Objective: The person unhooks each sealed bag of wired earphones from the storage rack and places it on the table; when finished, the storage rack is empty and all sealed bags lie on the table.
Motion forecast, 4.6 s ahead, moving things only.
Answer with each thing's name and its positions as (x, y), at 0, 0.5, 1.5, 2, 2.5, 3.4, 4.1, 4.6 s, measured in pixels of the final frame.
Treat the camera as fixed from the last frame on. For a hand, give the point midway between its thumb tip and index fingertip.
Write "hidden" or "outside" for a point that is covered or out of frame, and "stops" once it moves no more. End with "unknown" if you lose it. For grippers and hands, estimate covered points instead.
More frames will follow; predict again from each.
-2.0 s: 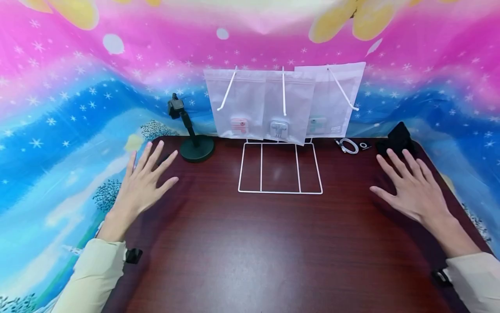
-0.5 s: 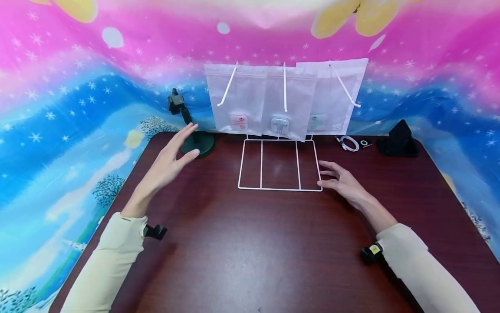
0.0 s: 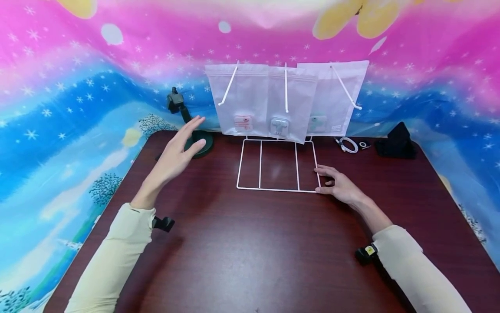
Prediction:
white sealed bag with pink earphones: (238, 100) (238, 100) (237, 99) (234, 103) (231, 117) (221, 136) (209, 155) (196, 178)
left hand: (201, 129) (204, 105) (209, 74) (208, 80) (202, 86) (190, 101) (173, 115) (167, 142)

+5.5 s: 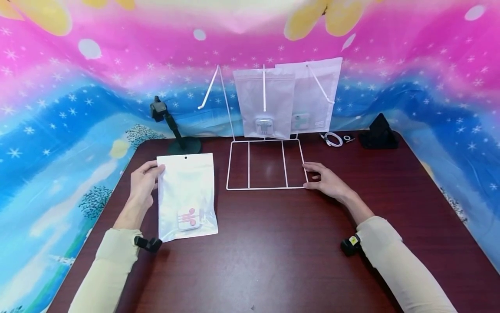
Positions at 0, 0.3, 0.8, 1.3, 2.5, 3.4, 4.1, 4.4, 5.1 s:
white sealed bag with pink earphones: (187, 196) (192, 198) (197, 198) (198, 196) (203, 200) stops
left hand: (161, 163) (167, 168) (174, 169) (176, 166) (178, 141) (218, 101) (232, 85) (233, 83) (237, 88)

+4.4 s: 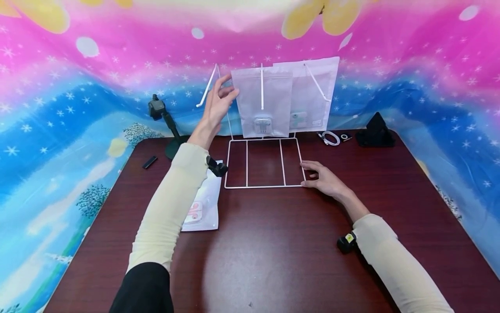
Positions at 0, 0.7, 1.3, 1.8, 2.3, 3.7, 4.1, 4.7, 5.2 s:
white sealed bag with blue earphones: (263, 102) (260, 109) (262, 128) (260, 138) (256, 143) (122, 175) (102, 190) (110, 200) (128, 204)
left hand: (231, 82) (235, 87) (232, 101) (231, 109) (226, 113) (73, 139) (61, 155) (80, 166) (100, 167)

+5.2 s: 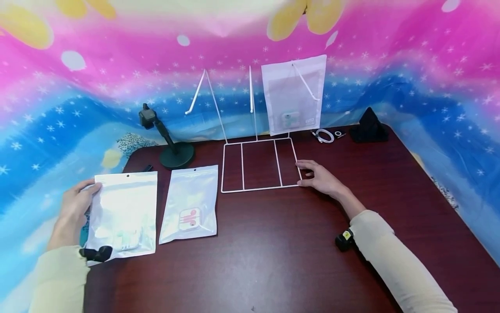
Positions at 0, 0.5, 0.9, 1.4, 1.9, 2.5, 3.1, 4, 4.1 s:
white sealed bag with blue earphones: (123, 215) (134, 214) stops
left hand: (94, 179) (104, 185) (116, 173) (200, 154) (219, 164) (221, 168) stops
right hand: (292, 172) (293, 173) (292, 173) (292, 173) (292, 173) (294, 172) (305, 136) (318, 81) unknown

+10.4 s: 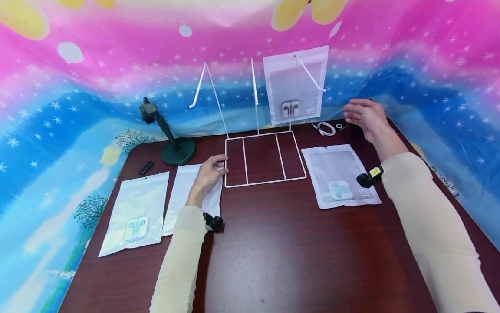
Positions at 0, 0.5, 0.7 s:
right hand: (343, 102) (332, 69) unknown

